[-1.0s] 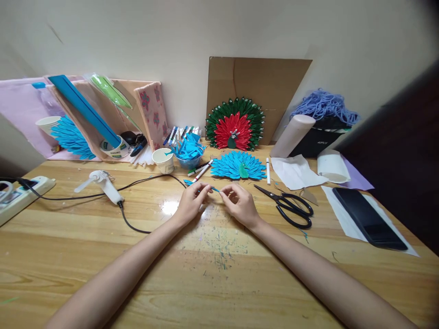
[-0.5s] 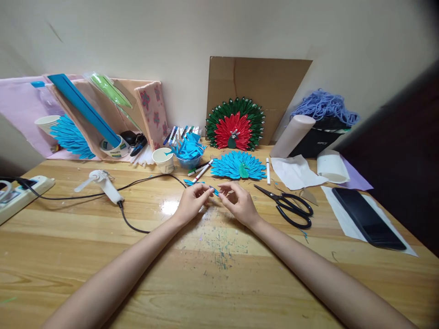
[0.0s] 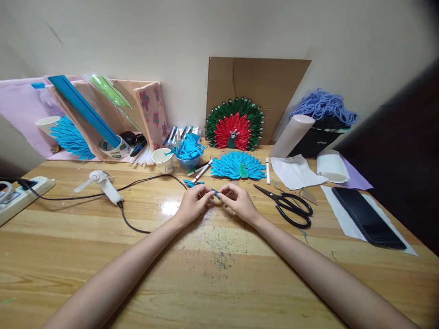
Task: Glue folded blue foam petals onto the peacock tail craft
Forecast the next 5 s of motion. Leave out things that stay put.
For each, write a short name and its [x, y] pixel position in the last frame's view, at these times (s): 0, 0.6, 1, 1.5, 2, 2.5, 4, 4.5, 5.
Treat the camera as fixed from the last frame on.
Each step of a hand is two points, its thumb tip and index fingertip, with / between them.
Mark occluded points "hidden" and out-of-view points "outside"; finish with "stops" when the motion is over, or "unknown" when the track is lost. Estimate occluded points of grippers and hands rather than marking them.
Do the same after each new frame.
folded blue foam petal: [217, 195] [218, 197] [218, 195] [127, 218] [81, 217] [76, 219] [86, 220] [83, 220] [81, 219]
white hot glue gun: [105, 185] [105, 185] [105, 185] [105, 185] [102, 190] [119, 182] [120, 214] [119, 214] [124, 211]
left hand: [214, 193]/[214, 198] [216, 193]/[214, 196] [214, 192]/[213, 196] [118, 215]/[121, 220] [71, 217]/[84, 220] [66, 217]/[78, 216] [77, 218]/[85, 218] [75, 218]/[84, 219] [71, 217]/[82, 217]
right hand: [218, 195]/[219, 195] [220, 193]/[221, 196] [222, 190]/[222, 194] [198, 208]/[197, 208] [98, 209]/[108, 202] [111, 201]/[115, 202] [111, 233]/[119, 240] [110, 233]/[118, 242] [111, 232]/[118, 236]

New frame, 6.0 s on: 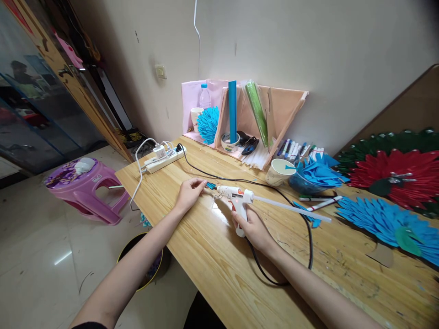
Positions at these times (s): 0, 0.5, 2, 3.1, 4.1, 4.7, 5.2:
folded blue foam petal: [211, 186] [210, 185] [210, 184] [379, 246] [386, 250] stops
white hot glue gun: [238, 197] [240, 197] [233, 172] [233, 167] stops
left hand: [207, 181]/[208, 184] [207, 181]/[207, 185] [207, 181]/[206, 184] [384, 241]/[370, 244] [381, 242]/[370, 245] [383, 242]/[372, 247] [390, 249]/[377, 250]
right hand: [233, 211]/[233, 220] [234, 210]/[232, 214] [227, 184]/[225, 183] [424, 266]/[415, 251] [404, 265]/[395, 255] [404, 267]/[395, 263] [403, 266]/[396, 264]

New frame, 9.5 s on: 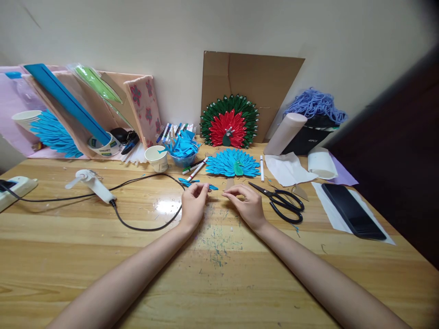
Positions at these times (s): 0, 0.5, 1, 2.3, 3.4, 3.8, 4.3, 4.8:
left hand: [209, 185]/[211, 188] [210, 184]/[211, 187] [208, 184]/[210, 187] [211, 185]/[212, 190] [213, 185]/[213, 190] [215, 189]/[216, 192] [217, 191]/[218, 195] [218, 193]/[217, 199]
right hand: [226, 194]/[226, 196] [230, 191]/[224, 191] [229, 180]/[225, 183] [219, 192]/[216, 191] [222, 190]/[219, 190] [220, 189]/[218, 188] [220, 189]/[220, 191] [219, 191]/[221, 193]

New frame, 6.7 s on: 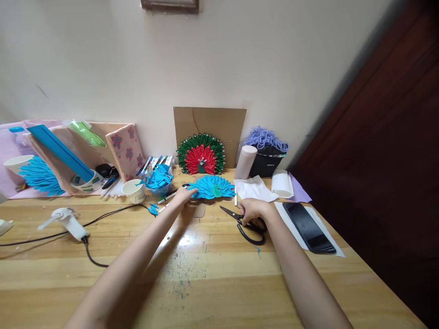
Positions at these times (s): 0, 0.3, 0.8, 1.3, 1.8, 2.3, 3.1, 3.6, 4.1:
folded blue foam petal: hidden [173, 219] [173, 219] [173, 219] [173, 219] [173, 219] [163, 216] [67, 259] [30, 263]
white hot glue gun: [71, 222] [71, 222] [71, 222] [71, 222] [71, 222] [71, 222] [71, 222] [71, 222] [62, 228]
blue foam peacock craft: hidden [210, 186] [161, 216] [161, 220] [159, 219] [144, 266] [160, 265] stops
right hand: [245, 227]/[245, 217] [245, 227]/[245, 218] [207, 203]/[208, 210] [189, 217]/[193, 221] [185, 219]/[188, 218] [196, 213]/[197, 214] [164, 215]/[167, 216] [77, 244]/[89, 238] [58, 245]/[67, 245]

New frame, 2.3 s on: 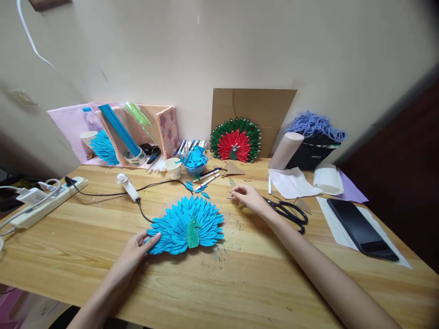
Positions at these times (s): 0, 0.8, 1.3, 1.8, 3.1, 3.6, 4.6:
folded blue foam petal: [206, 195] [199, 190] [130, 210] [103, 209] [105, 209] [100, 209] [169, 194]
white hot glue gun: [128, 186] [128, 186] [128, 186] [123, 187] [121, 200] [125, 192] [125, 187]
blue foam peacock craft: [187, 227] [199, 229] stops
left hand: [165, 234]/[166, 233] [159, 204]/[161, 208] [123, 206]/[128, 205] [95, 210]/[99, 208] [96, 212]/[98, 210] [92, 211]/[95, 209] [170, 201]/[170, 199]
right hand: [231, 192]/[231, 194] [201, 189]/[203, 191] [136, 199]/[143, 197] [121, 199]/[126, 201] [119, 210]/[129, 215] [120, 202]/[127, 206] [166, 199]/[169, 200]

